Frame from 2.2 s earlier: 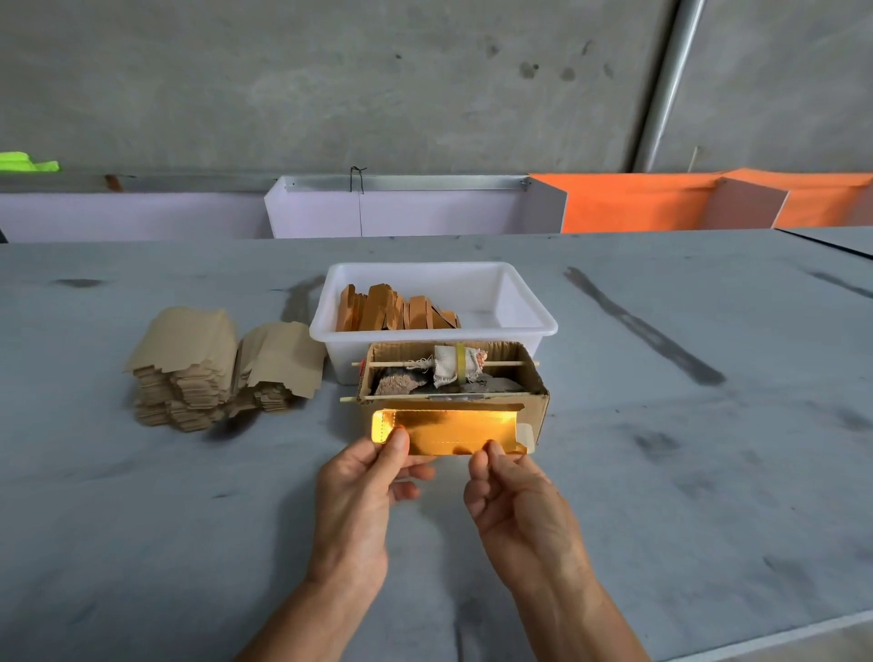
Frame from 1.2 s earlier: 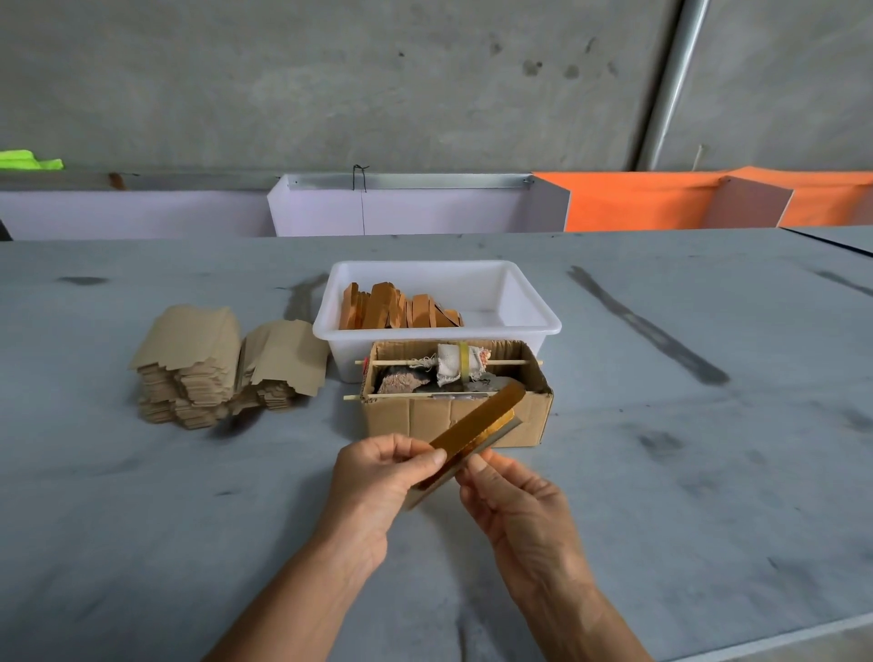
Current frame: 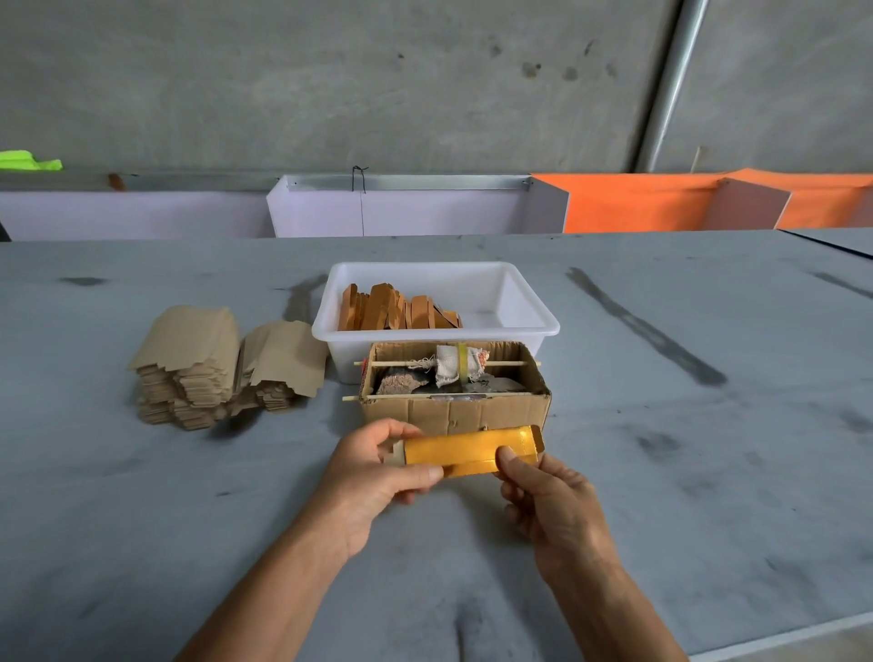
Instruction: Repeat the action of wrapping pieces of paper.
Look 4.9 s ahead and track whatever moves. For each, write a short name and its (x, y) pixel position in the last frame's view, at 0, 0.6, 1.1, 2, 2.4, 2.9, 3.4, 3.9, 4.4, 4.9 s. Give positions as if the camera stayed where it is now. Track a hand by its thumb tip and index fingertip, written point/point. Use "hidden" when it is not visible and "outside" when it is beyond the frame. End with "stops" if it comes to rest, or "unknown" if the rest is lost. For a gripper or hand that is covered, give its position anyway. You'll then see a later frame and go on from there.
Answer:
gold foil paper box blank: (467, 452) (447, 431) (434, 434) (433, 437) (435, 438) (444, 429) (445, 428) (439, 427) (434, 425) (433, 430)
left hand: (439, 477)/(428, 442) (445, 444)/(438, 437) (430, 444)/(425, 437) (431, 447)/(426, 442) (432, 448)/(428, 444) (444, 438)/(437, 434) (444, 436)/(432, 425) (442, 435)/(427, 427) (439, 435)/(428, 431) (438, 439)/(432, 445)
right hand: (492, 453)/(499, 467) (472, 448)/(473, 459) (482, 358)/(481, 358) (462, 380)/(483, 364) (464, 387)/(480, 366) (471, 370)/(472, 356) (476, 383)/(479, 376) (470, 398)/(488, 397) (474, 409)/(491, 407) (486, 427)/(491, 424)

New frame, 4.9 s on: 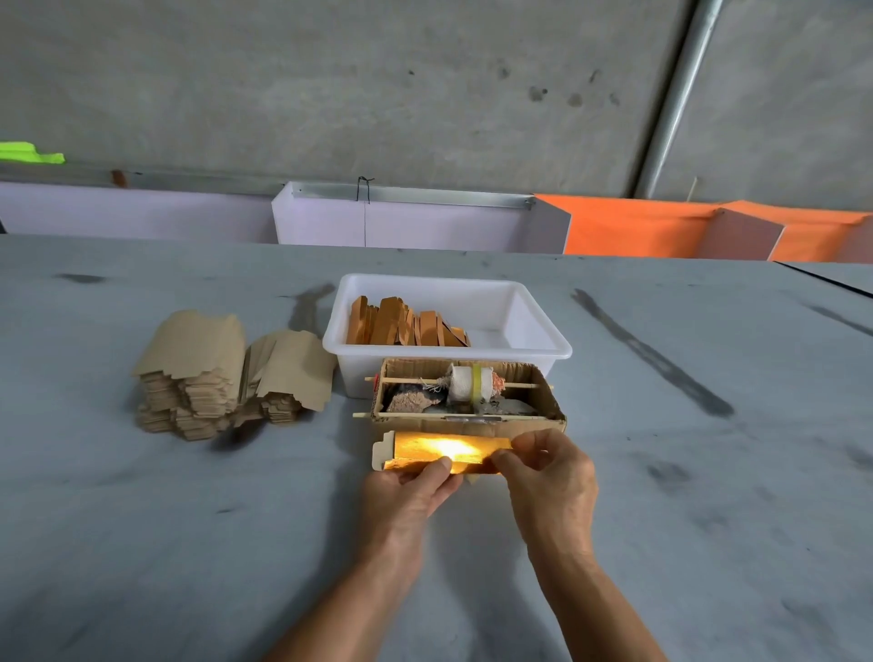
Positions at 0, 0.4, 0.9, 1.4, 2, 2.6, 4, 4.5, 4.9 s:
left hand: (450, 462)/(445, 468) (448, 463)/(446, 465) (449, 464)/(451, 466) (448, 463)/(449, 468) (445, 464)/(442, 452) (444, 461)/(442, 458) (444, 460)/(444, 458) (446, 465)/(431, 460) (444, 446)/(430, 449)
right hand: (500, 452)/(507, 449) (466, 467)/(469, 464) (453, 466)/(454, 458) (449, 467)/(455, 456) (450, 464)/(449, 452) (447, 466)/(442, 454) (457, 470)/(449, 457) (447, 480)/(472, 462) (446, 483)/(486, 480)

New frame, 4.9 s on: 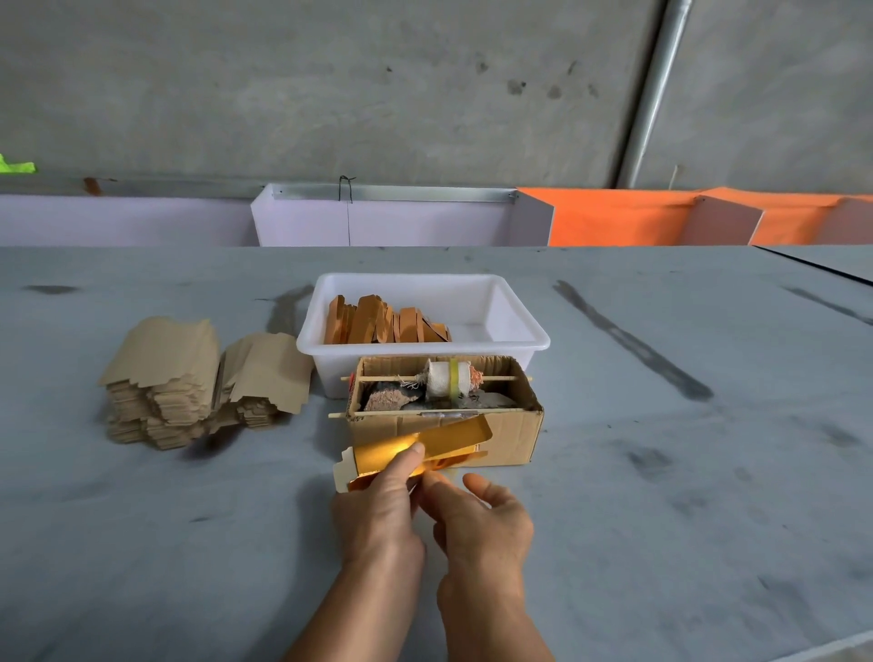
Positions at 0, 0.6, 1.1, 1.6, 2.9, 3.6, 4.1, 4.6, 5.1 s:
gold foil paper box blank: (415, 452) (416, 448) (417, 450) (423, 448) (425, 457) (453, 455) (438, 447) (436, 423) (411, 315)
left hand: (421, 443)/(409, 447) (424, 440)/(401, 438) (423, 442)/(402, 450) (436, 449)/(413, 445) (432, 452)/(416, 460) (436, 480)/(425, 474) (421, 469)/(414, 468) (401, 461)/(409, 445) (378, 350)/(392, 331)
right hand: (422, 480)/(462, 475) (419, 480)/(443, 477) (423, 476)/(452, 467) (431, 469)/(450, 463) (426, 488)/(434, 475) (454, 462)/(468, 474) (462, 434)/(455, 447) (457, 407)/(449, 419) (404, 357)/(402, 343)

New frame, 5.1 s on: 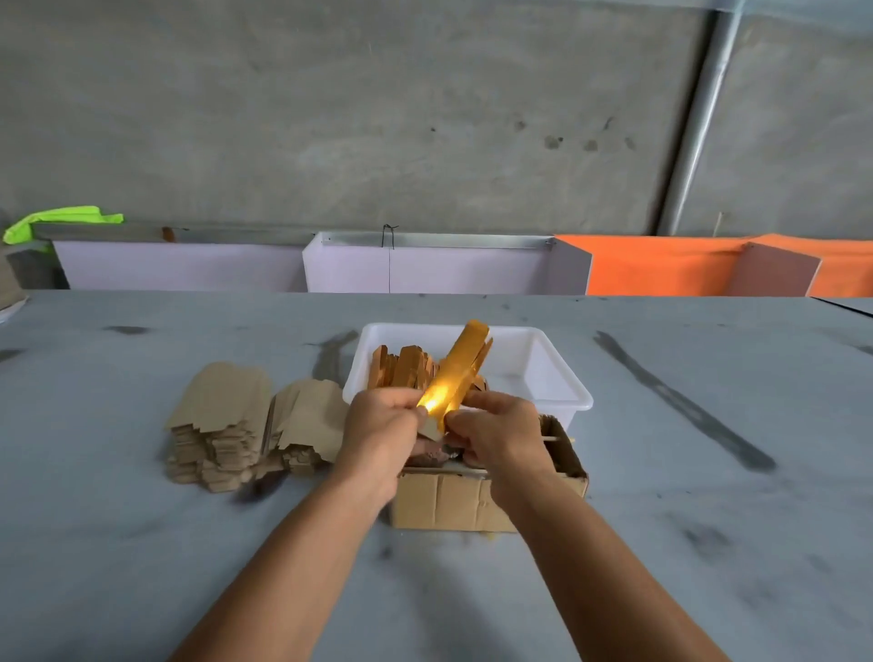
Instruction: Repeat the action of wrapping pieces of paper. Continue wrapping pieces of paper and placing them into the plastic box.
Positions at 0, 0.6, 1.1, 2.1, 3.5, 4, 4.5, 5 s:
gold foil paper box blank: (454, 375) (442, 353) (435, 373) stops
gold foil paper blank with brown back: (315, 415) (315, 415) (315, 415) (313, 409) (432, 495) (470, 582) (471, 604) (472, 607)
left hand: (421, 408)/(436, 390) (431, 373)/(433, 366) (421, 384)/(425, 391) (275, 459)/(276, 433) (375, 461)/(370, 438) (421, 584)/(413, 603) (427, 650)/(422, 655) (431, 632)/(413, 649)
right hand: (447, 416)/(445, 403) (461, 375)/(453, 375) (456, 386)/(455, 384) (300, 433)/(307, 421) (459, 465)/(457, 455) (519, 607)/(525, 622) (516, 652)/outside (518, 643)/(532, 654)

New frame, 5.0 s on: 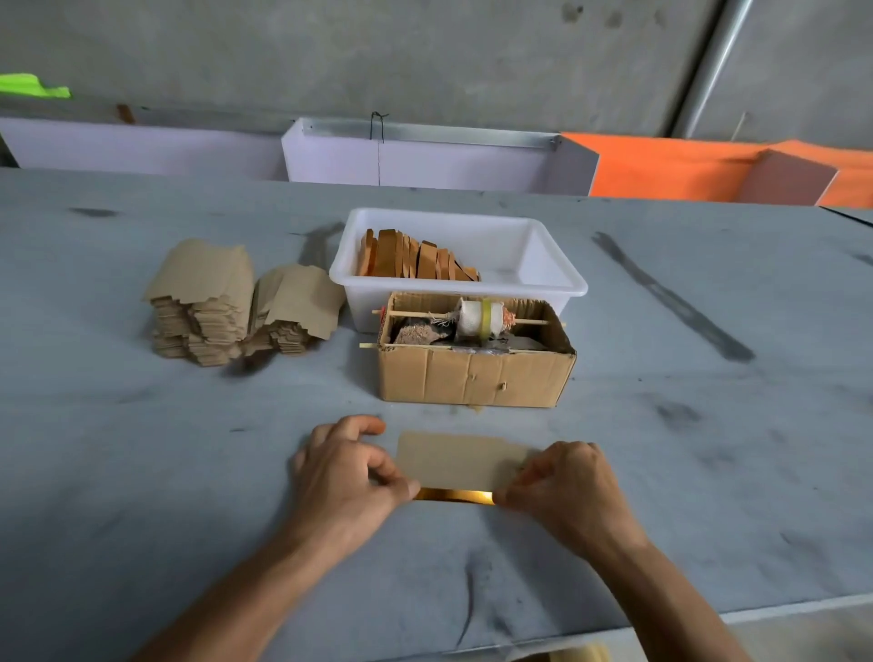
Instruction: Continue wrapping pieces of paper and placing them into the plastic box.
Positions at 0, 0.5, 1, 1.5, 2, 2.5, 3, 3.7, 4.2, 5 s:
gold foil paper blank with brown back: (457, 465) (453, 466) (457, 461) (451, 465) (448, 477) (441, 464) (461, 440) (460, 444) (482, 453) (482, 459)
left hand: (419, 481)/(402, 492) (399, 483)/(414, 481) (440, 500)/(451, 519) (367, 487)/(396, 490) (455, 477)/(433, 433) (438, 460)/(434, 446) (412, 436)/(436, 423) (410, 463)/(417, 482) (416, 420)/(440, 420) (464, 444)/(449, 427)
right hand: (498, 491)/(510, 499) (502, 490)/(507, 491) (494, 503)/(475, 511) (516, 535)/(497, 516) (532, 536)/(500, 502) (475, 539)/(476, 495) (486, 475)/(474, 469) (500, 467)/(503, 481) (521, 428)/(497, 428) (519, 449)/(522, 457)

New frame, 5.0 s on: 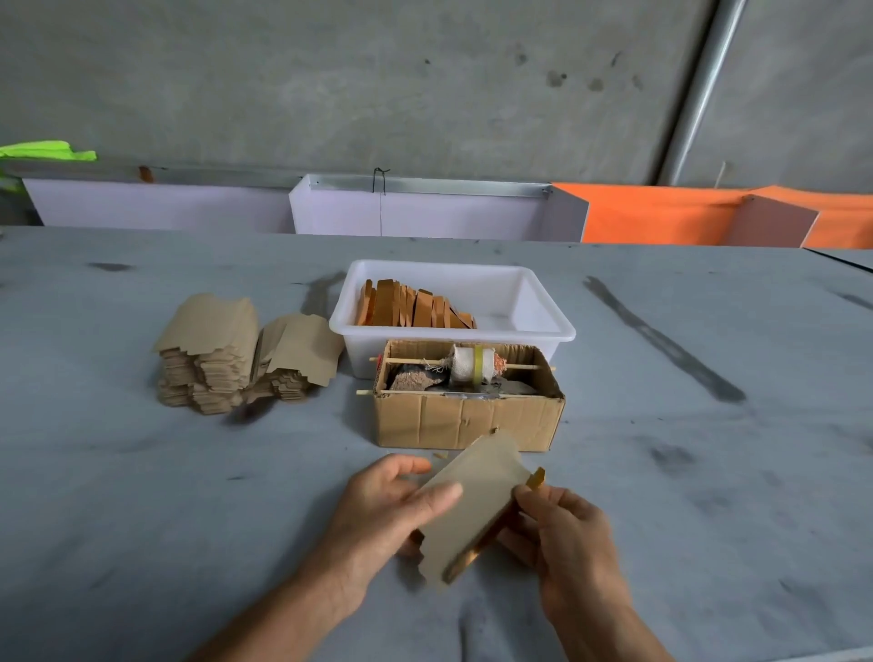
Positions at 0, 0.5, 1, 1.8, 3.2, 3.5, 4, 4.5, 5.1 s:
gold foil paper blank with brown back: (476, 505) (458, 525) (449, 521) (453, 543) (446, 531) (450, 517) (450, 513) (448, 490) (472, 427)
left hand: (455, 490)/(442, 473) (444, 501)/(452, 479) (441, 489)/(446, 479) (453, 488)/(458, 488) (431, 480)/(441, 484) (419, 480)/(427, 463) (441, 477)/(444, 474) (430, 472)/(431, 468) (431, 433)/(431, 435)
right hand: (511, 495)/(514, 502) (513, 496)/(516, 491) (497, 487)/(494, 492) (478, 506)/(475, 513) (493, 497)/(478, 488) (489, 492)/(492, 468) (498, 466)/(486, 462) (489, 501)/(478, 480) (510, 446)/(508, 466)

